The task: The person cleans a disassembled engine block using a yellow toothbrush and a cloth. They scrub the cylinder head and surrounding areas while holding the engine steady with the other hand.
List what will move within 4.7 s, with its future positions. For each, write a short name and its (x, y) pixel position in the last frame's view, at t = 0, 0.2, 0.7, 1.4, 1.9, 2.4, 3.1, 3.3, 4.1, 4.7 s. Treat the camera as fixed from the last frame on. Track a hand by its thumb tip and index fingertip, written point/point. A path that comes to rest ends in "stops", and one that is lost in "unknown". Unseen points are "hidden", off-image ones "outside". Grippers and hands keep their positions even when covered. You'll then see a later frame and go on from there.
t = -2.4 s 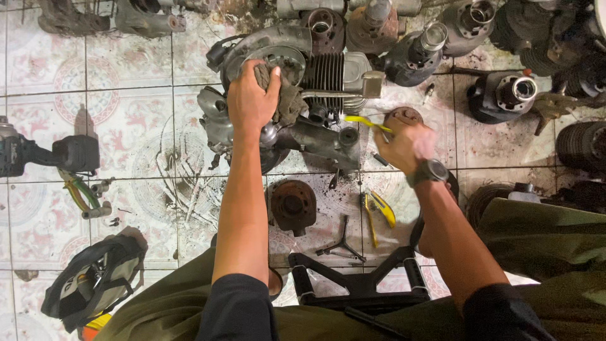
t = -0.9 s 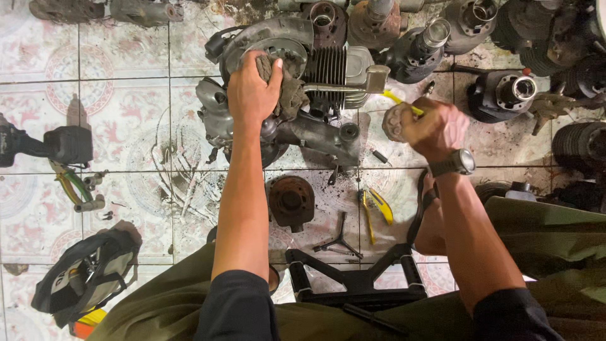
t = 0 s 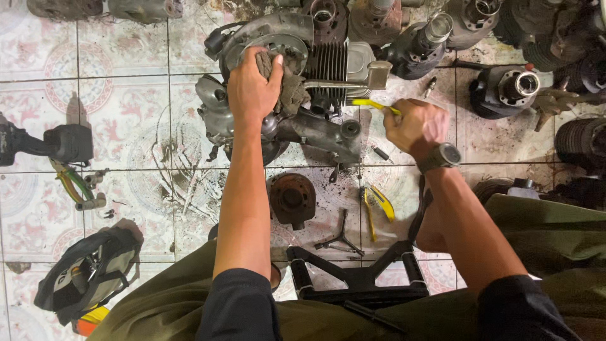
yellow toothbrush-style brush: (383, 108) (378, 110) (401, 101) (377, 115) (386, 117) (409, 105) (374, 99) (414, 87) (392, 93) (386, 119)
right hand: (386, 109)/(393, 113) (384, 111)/(392, 120) (401, 103)/(413, 112) (382, 114)/(388, 121) (394, 113)/(397, 113) (405, 112)/(411, 108) (381, 99)/(392, 108) (419, 91)/(421, 96) (397, 97)/(390, 113) (399, 114)/(397, 120)

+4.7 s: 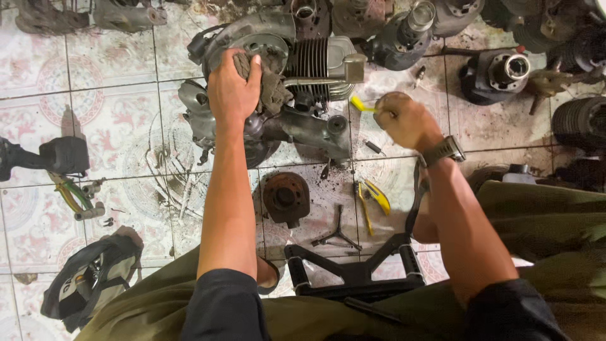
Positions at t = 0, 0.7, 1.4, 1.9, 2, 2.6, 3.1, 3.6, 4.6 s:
yellow toothbrush-style brush: (369, 109) (373, 77) (375, 69) (375, 80) (369, 85) (382, 88) (441, 63) (399, 85) (370, 71)
dirty brown cloth: (272, 87) (269, 87) (270, 86) (269, 87) (269, 87) (263, 81) (96, 27) (211, 118) hidden
left hand: (255, 56)/(241, 52) (254, 55)/(241, 54) (255, 56)/(240, 53) (255, 55)/(240, 52) (255, 55)/(239, 52) (235, 46)/(229, 48) (6, 10)/(40, 1) (207, 101)/(193, 85) (311, 97)/(313, 70)
right hand: (382, 103)/(381, 109) (391, 71)/(388, 77) (393, 64)/(391, 69) (380, 92)/(380, 82) (374, 97)/(374, 86) (385, 104)/(381, 98) (447, 84)/(450, 77) (409, 105)/(411, 91) (396, 91)/(401, 87)

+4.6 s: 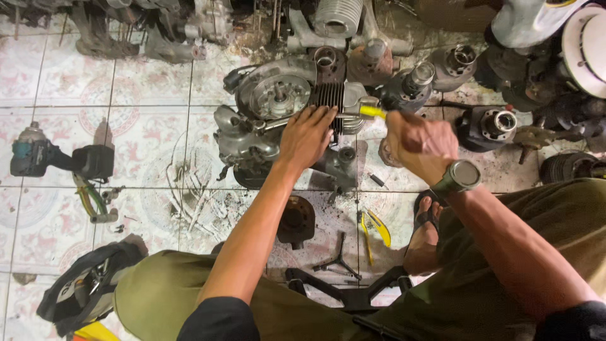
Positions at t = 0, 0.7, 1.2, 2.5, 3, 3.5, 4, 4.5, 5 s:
yellow toothbrush-style brush: (381, 114) (379, 114) (383, 110) (379, 127) (404, 121) (382, 116) (388, 130) (377, 119) (393, 131)
left hand: (330, 129)/(334, 107) (330, 133)/(335, 110) (330, 129)/(335, 107) (328, 133)/(334, 107) (321, 118)/(318, 107) (313, 127)/(304, 109) (302, 138)/(294, 110) stops
right hand: (402, 132)/(407, 129) (384, 130)/(397, 136) (388, 126)/(394, 130) (391, 133)/(398, 135) (407, 136)/(413, 132) (397, 136)/(398, 137) (397, 145)/(401, 145) (389, 139)/(394, 138) (398, 151)/(406, 145)

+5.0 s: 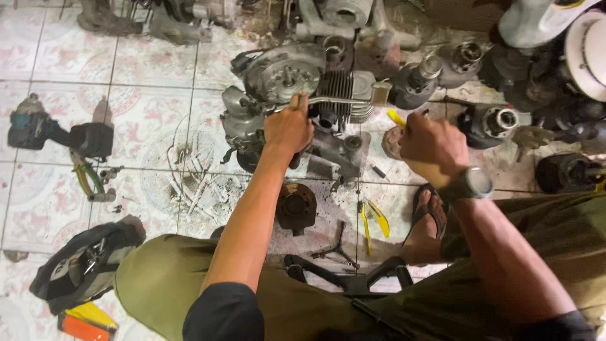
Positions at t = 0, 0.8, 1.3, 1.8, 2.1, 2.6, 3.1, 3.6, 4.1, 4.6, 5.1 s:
yellow toothbrush-style brush: (399, 120) (386, 105) (391, 107) (382, 105) (392, 116) (405, 130) (437, 110) (431, 113) (429, 104) (430, 106) (435, 109)
dirty brown cloth: (298, 155) (297, 157) (296, 157) (296, 157) (296, 158) (330, 135) (372, 107) stops
left hand: (308, 125)/(303, 95) (308, 124)/(303, 95) (307, 122)/(303, 95) (305, 122)/(303, 95) (307, 125)/(303, 97) (323, 109)/(311, 99) (379, 114)/(369, 104) (375, 109)/(369, 95) (375, 99)/(372, 91) (375, 104)/(367, 93) (371, 103)/(368, 94)
right hand: (402, 140)/(411, 135) (398, 119)/(400, 118) (394, 121)/(398, 118) (396, 122)/(398, 121) (400, 128)/(404, 124) (412, 139)/(415, 131) (444, 125)/(445, 117) (437, 127)/(434, 118) (432, 120)/(432, 110) (435, 121)/(434, 112) (440, 123)/(439, 112)

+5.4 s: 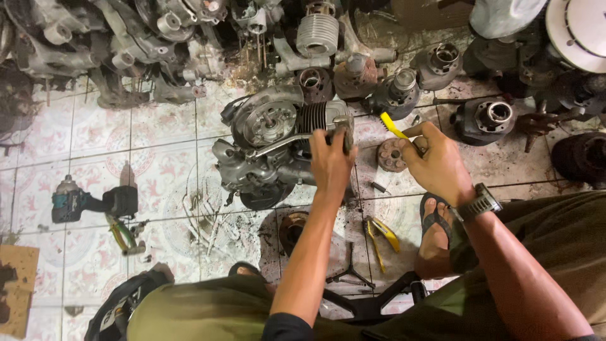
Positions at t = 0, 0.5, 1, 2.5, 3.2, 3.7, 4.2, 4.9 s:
yellow toothbrush-style brush: (398, 133) (397, 132) (392, 145) (364, 154) (367, 149) (351, 153) (362, 149) (358, 144)
dirty brown cloth: (345, 138) (346, 137) (245, 175) hidden hidden hidden hidden hidden
left hand: (353, 144)/(344, 133) (349, 146)/(342, 130) (241, 161)/(230, 156) (269, 174)/(259, 151) stops
right hand: (406, 148)/(404, 137) (405, 146)/(406, 136) (398, 154)/(396, 145) (364, 160)/(370, 156) (363, 160)/(370, 154) (352, 161)/(358, 157) (365, 155)/(370, 151) (363, 150)/(366, 148)

